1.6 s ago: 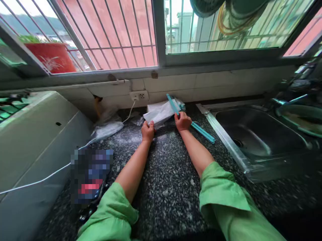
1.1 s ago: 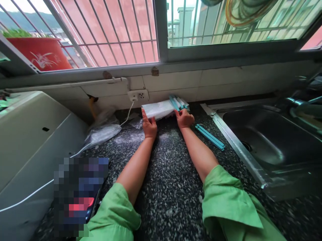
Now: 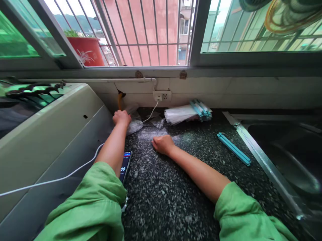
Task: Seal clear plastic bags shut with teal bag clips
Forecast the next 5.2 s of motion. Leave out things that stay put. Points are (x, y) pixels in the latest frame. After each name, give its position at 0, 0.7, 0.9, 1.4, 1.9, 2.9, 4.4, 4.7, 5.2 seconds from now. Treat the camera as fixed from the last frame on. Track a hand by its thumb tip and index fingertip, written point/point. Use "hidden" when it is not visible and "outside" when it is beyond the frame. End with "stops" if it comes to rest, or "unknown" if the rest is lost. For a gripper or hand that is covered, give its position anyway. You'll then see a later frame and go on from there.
large clear plastic bag holding smaller bags: (133, 123) (130, 106) (126, 108) (147, 132) (139, 130) stops
small clear plastic bag: hidden hidden hidden (176, 129) (187, 134) (195, 155) (192, 182) (188, 182) (188, 180)
left hand: (129, 116)/(125, 115) (128, 110)/(129, 110) (143, 119)/(143, 120) (171, 154)/(171, 155) (156, 150)/(159, 146) (173, 168)/(174, 169) (187, 183)/(183, 179) (174, 169)/(167, 171) (175, 174)/(167, 169)
right hand: (152, 142)/(155, 142) (152, 139)/(155, 139) (161, 134)/(162, 133) (182, 136)/(182, 137) (205, 144)/(203, 144) (219, 165)/(224, 170) (206, 151)/(208, 153) (213, 155)/(216, 154) (202, 144)/(204, 146)

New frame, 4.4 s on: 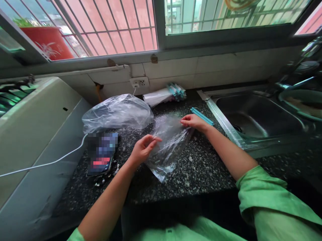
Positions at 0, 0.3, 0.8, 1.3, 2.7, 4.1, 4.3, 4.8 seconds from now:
small clear plastic bag: (167, 144) (165, 146) (167, 146) (168, 137) (169, 147) (167, 127) (167, 127) (169, 132)
left hand: (158, 140)/(158, 141) (151, 136)/(147, 140) (154, 142)/(149, 141) (147, 141)/(149, 133) (180, 165)/(179, 159) (157, 137)/(158, 139) (157, 137)/(156, 134) (152, 141)/(149, 130)
right hand: (179, 122)/(181, 123) (185, 124)/(188, 123) (178, 118)/(180, 120) (185, 112)/(184, 113) (187, 174)/(187, 174) (182, 139)/(184, 139) (183, 141)/(185, 141) (186, 141)/(192, 139)

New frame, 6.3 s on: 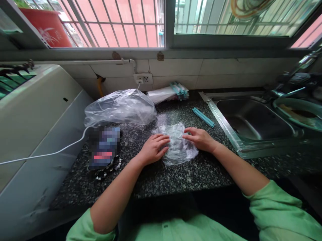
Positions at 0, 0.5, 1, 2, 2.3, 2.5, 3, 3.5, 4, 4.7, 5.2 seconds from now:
small clear plastic bag: (176, 143) (176, 142) (174, 131) (170, 131) (170, 131) (169, 131) (168, 141) (161, 155) (161, 154) (158, 145) (166, 148)
left hand: (167, 147)/(170, 142) (155, 149)/(166, 139) (163, 141)/(163, 145) (161, 135)/(156, 126) (169, 145)/(169, 142) (172, 149)/(169, 146) (163, 138)/(163, 136) (161, 136)/(160, 136) (159, 134)/(157, 130) (155, 133)/(154, 133) (167, 143)/(165, 139)
right hand: (189, 136)/(183, 137) (193, 135)/(188, 136) (187, 130)/(188, 133) (185, 131)/(183, 126) (184, 133)/(181, 131) (184, 132)/(185, 132) (178, 133)/(180, 134) (168, 136)/(169, 128) (165, 138)/(168, 140) (163, 151)/(166, 147) (172, 131)/(175, 133)

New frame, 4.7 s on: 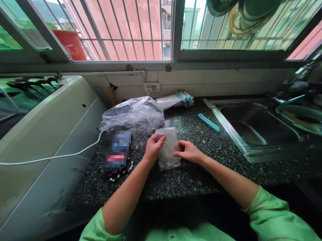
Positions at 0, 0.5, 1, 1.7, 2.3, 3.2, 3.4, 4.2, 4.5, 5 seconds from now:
small clear plastic bag: (169, 148) (176, 151) (169, 147) (169, 148) (171, 154) (169, 156) (169, 159) (170, 159) (167, 155) (167, 156)
teal bag clip: (208, 124) (208, 124) (208, 124) (207, 122) (204, 124) (181, 131) (174, 136) stops
left hand: (167, 136)/(165, 136) (178, 145)/(175, 143) (168, 137)/(166, 137) (166, 137)/(165, 137) (171, 140)/(170, 139) (171, 141)/(170, 142) (171, 141)/(170, 144) (169, 145)/(170, 143) (159, 128)/(166, 138) (163, 130)/(163, 140)
right hand: (173, 154)/(176, 150) (182, 134)/(184, 136) (173, 149)/(176, 149) (209, 123)/(209, 123) (205, 128)/(208, 129) (189, 135)/(189, 133) (184, 140)/(184, 138) (182, 142)/(181, 139) stops

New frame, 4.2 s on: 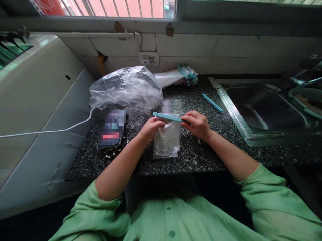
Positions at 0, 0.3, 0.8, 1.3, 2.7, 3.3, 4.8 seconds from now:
small clear plastic bag: (167, 139) (164, 136) (164, 137) (164, 136) (163, 134) (161, 133) (172, 133)
teal bag clip: (169, 117) (170, 117) (170, 117) (167, 116) (187, 111) stops
left hand: (166, 125)/(167, 123) (156, 106)/(163, 118) (160, 109)/(160, 120) (157, 109)/(160, 120) (154, 107)/(156, 118) (150, 106)/(152, 117) (173, 125)/(172, 120)
right hand: (181, 124)/(180, 120) (181, 124)/(181, 120) (182, 121)/(180, 119) (182, 122)/(179, 120) (194, 112)/(191, 110) (191, 113)/(193, 111) (185, 114)/(188, 113)

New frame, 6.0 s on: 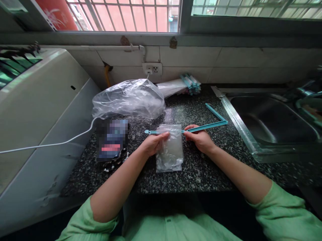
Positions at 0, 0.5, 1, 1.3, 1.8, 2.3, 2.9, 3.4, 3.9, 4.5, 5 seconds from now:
teal bag clip: (185, 131) (186, 130) (186, 131) (185, 132) (185, 132) (185, 133) (173, 132) (167, 133) (170, 135) (173, 130) (172, 130)
left hand: (172, 133)/(170, 134) (168, 130)/(166, 132) (168, 132)/(167, 132) (170, 135)/(169, 133) (164, 138)/(166, 134) (165, 133)/(164, 132) (168, 133)/(167, 134) (169, 136)/(167, 134) (173, 138)/(170, 137) (170, 130)/(164, 136) (167, 128)/(163, 133)
right hand: (183, 132)/(185, 130) (184, 132)/(187, 128) (184, 133)/(187, 131) (183, 134)/(186, 132) (183, 134)/(184, 133) (183, 135)/(185, 131) (185, 136)/(185, 134) (182, 138)/(183, 128) (184, 130)/(186, 134) (188, 127)/(189, 130) (187, 128)/(188, 129)

